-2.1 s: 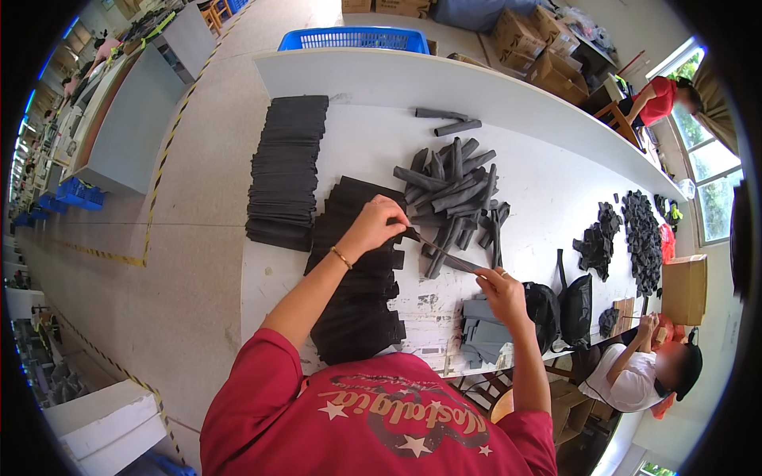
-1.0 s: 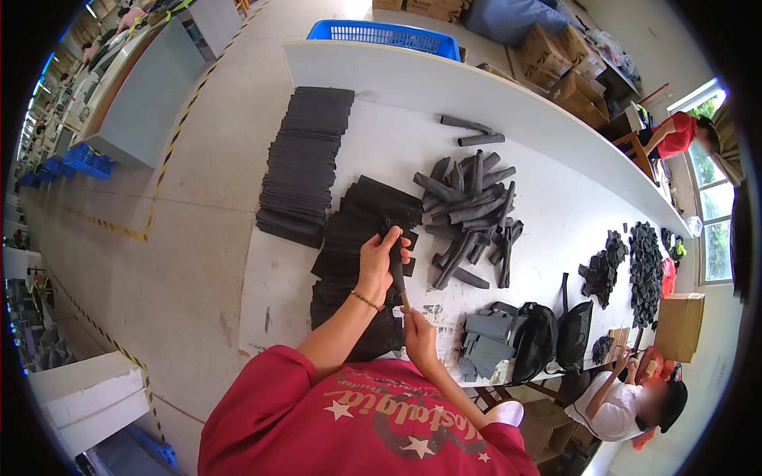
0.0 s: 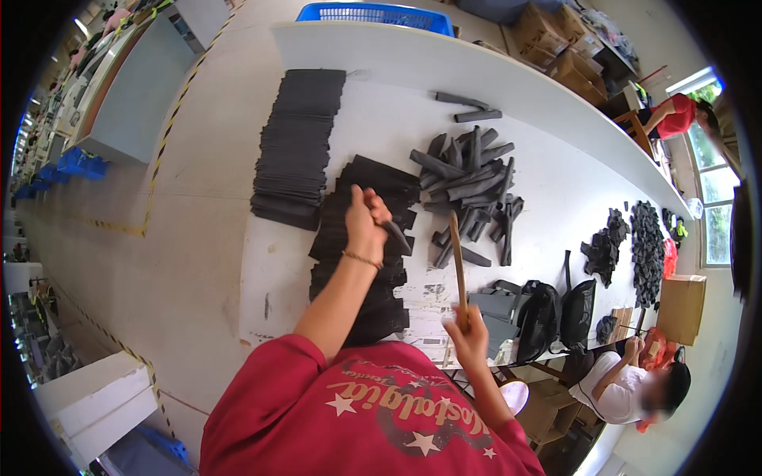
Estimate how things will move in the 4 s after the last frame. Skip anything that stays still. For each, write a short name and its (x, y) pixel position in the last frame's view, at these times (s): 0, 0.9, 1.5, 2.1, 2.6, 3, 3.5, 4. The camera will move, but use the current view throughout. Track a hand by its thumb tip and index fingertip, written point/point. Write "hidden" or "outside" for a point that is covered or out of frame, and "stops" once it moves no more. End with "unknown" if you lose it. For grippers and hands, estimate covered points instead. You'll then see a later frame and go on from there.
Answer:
wooden stick: (460, 271) (552, 134) (459, 228) (434, 244) (432, 244) (431, 249) (429, 254) (429, 259)
dark gray fabric sleeve: (394, 232) (487, 171) (474, 151) stops
left hand: (355, 186)/(370, 193) (426, 283)/(422, 297) (404, 200)/(401, 196) (384, 223)/(380, 215) (368, 203)/(366, 207) (363, 210)/(363, 211) (363, 241)/(371, 231) (375, 230)/(377, 225)
right hand: (445, 323)/(454, 313) (532, 152)/(527, 157) (470, 263)/(470, 259) (456, 276)/(457, 270) (454, 281)/(453, 274) (455, 288)/(455, 279) (453, 293)/(452, 285) (452, 297)/(451, 289)

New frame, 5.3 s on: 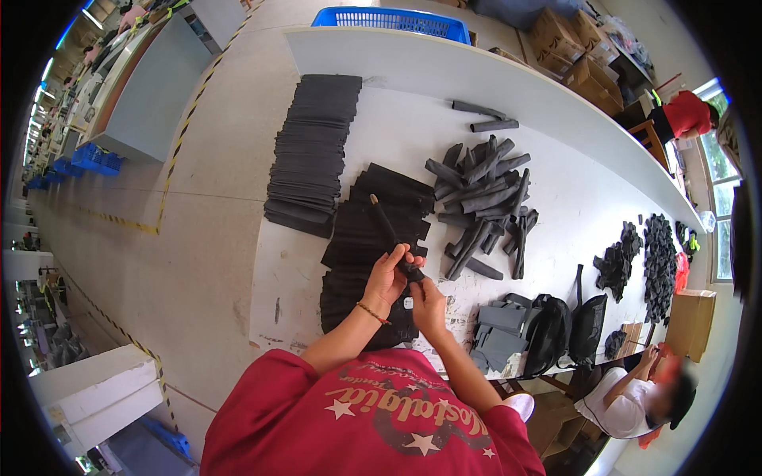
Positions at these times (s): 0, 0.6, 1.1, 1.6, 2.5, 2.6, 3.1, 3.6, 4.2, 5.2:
wooden stick: (395, 243) (409, 240) (411, 243) (414, 293) (422, 233) (431, 233) (548, 138) (456, 249) (411, 240) (411, 293)
dark gray fabric sleeve: (393, 238) (403, 236) (410, 242) (407, 257) (419, 268) (423, 280) (489, 193) (440, 155) stops
dark gray fabric sleeve: hidden hidden hidden hidden hidden hidden hidden (392, 231) (410, 239) (397, 255)
left hand: (398, 246)/(407, 248) (412, 250)/(419, 248) (405, 230)/(418, 228) (408, 216)/(418, 217) (396, 226)/(406, 239) (387, 221)/(393, 220) (425, 285)/(423, 291) (395, 229)/(394, 226) (400, 213)/(383, 189) (391, 237)/(400, 236)
right hand: (411, 288)/(413, 282) (418, 290)/(419, 293) (419, 290)/(419, 289) (420, 328)/(418, 326) (417, 278)/(424, 275) (427, 287)/(431, 288) (524, 173)/(522, 180) (487, 272)/(487, 265) (434, 276)/(429, 270) (423, 331)/(419, 335)

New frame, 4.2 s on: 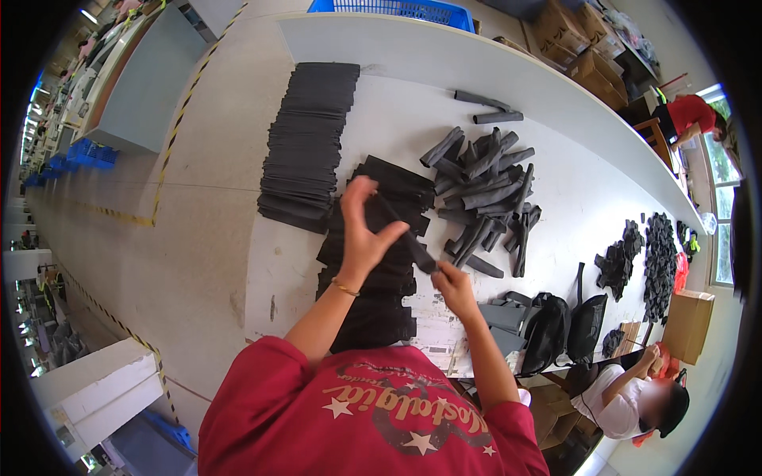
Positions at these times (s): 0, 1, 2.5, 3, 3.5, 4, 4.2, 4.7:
wooden stick: (408, 237) (408, 292) (457, 227) (435, 250) (389, 233) (402, 295) (424, 300) (412, 315)
dark gray fabric sleeve: (407, 236) (393, 253) (419, 174) stops
dark gray fabric sleeve: hidden hidden hidden (409, 238) (389, 233) (395, 262) (421, 274) (379, 249)
left hand: (396, 212)/(378, 186) (386, 236)/(397, 234) (389, 230)/(386, 227) (412, 240)/(414, 236) (392, 236)/(402, 237) (382, 215)/(389, 221) (331, 201)/(342, 194) (404, 234)/(410, 254)
right hand: (432, 275)/(427, 268) (420, 331)/(416, 335) (483, 256)/(483, 251) (464, 272)/(462, 262) (411, 282)/(412, 272) (413, 334)/(408, 332) (429, 340)/(422, 339) (419, 358)/(412, 357)

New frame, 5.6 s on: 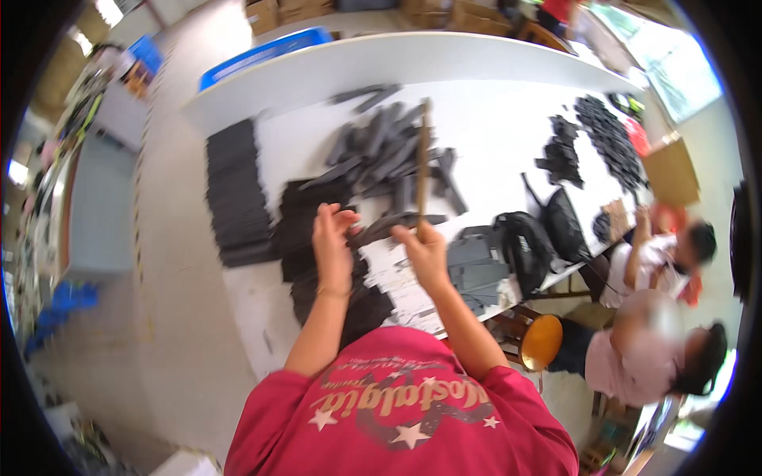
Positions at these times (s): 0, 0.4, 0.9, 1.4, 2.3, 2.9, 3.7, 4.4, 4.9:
wooden stick: (423, 169) (474, 108) (324, 209) (365, 187) (444, 115) (381, 221) (323, 242) (388, 268) (381, 269)
dark gray fabric sleeve: (381, 228) (412, 171) (341, 259) (380, 257) (413, 226) (327, 115) stops
dark gray fabric sleeve: hidden hidden hidden hidden hidden (323, 229) (317, 240) (365, 230) (342, 237)
left hand: (326, 207)/(339, 212) (391, 274)/(389, 294) (324, 224)/(332, 228) (369, 227)/(375, 228) (408, 279)/(414, 287) (325, 231)/(322, 230) (314, 234)/(324, 230) (237, 217)/(254, 217) (325, 209)/(356, 215)
right hand: (396, 230)/(395, 231) (439, 161)/(440, 170) (362, 247)/(372, 246) (391, 237)/(393, 238) (422, 167)/(423, 176) (419, 228)/(418, 222) (358, 267)/(358, 268) (420, 301)/(415, 302) (418, 303)/(411, 303)

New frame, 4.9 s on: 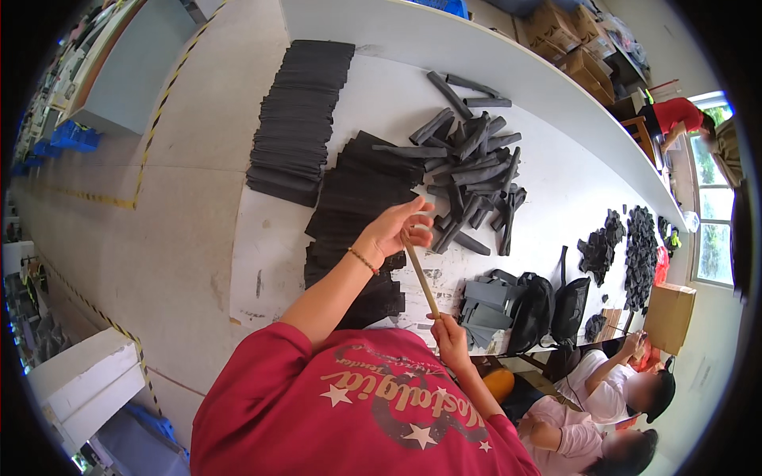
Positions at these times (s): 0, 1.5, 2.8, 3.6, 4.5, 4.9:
wooden stick: (420, 274) (402, 205) (506, 148) (498, 195) (452, 232) (433, 237)
dark gray fabric sleeve: (411, 230) (427, 233) (474, 214) (449, 229) hidden hidden
left hand: (414, 194)/(434, 215) (420, 241)/(426, 224) (464, 230)/(464, 218) (446, 208)/(444, 223) (383, 216)/(381, 211) (389, 212)/(388, 205)
right hand: (437, 324)/(430, 320) (442, 241)/(445, 235) (487, 218)/(487, 221) (467, 225)/(477, 215) (474, 253)/(473, 245) (464, 256)/(463, 246)

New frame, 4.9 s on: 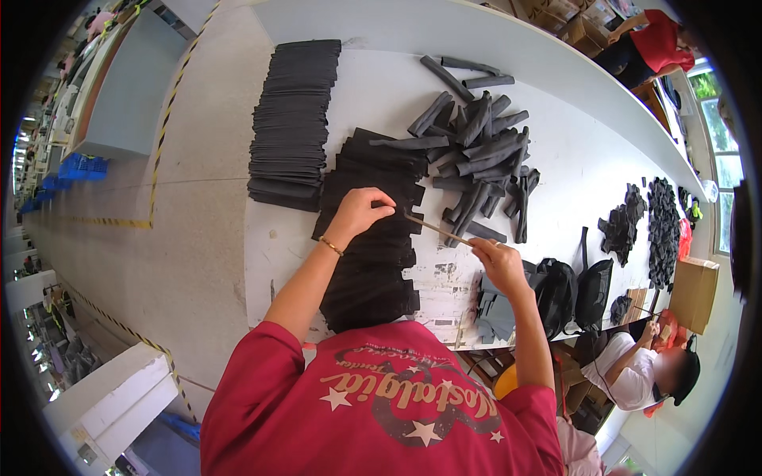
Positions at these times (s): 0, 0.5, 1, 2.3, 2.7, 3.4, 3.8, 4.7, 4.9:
wooden stick: (442, 232) (375, 220) (396, 267) (488, 136) (487, 122) (485, 140) (540, 106) (443, 226) (409, 222)
dark gray fabric sleeve: (383, 212) (372, 222) (374, 240) (434, 227) (440, 232) (429, 236) (491, 122) stops
dark gray fabric sleeve: hidden hidden hidden hidden hidden hidden hidden (397, 207) (407, 220)
left hand: (392, 211)/(392, 203) (370, 206)/(380, 204) (373, 192)/(380, 194) (433, 241)/(435, 261) (403, 210)/(414, 206) (437, 246)/(442, 257) (398, 207)/(397, 208) (408, 205)/(408, 202) (404, 196)/(382, 183)
right hand: (476, 249)/(474, 240) (403, 258)/(399, 251) (414, 304)/(408, 299) (454, 196)/(455, 198) (466, 194)/(462, 196) (454, 199)/(448, 206) (532, 149)/(537, 146) (467, 242)/(465, 237) (433, 249)/(430, 251)

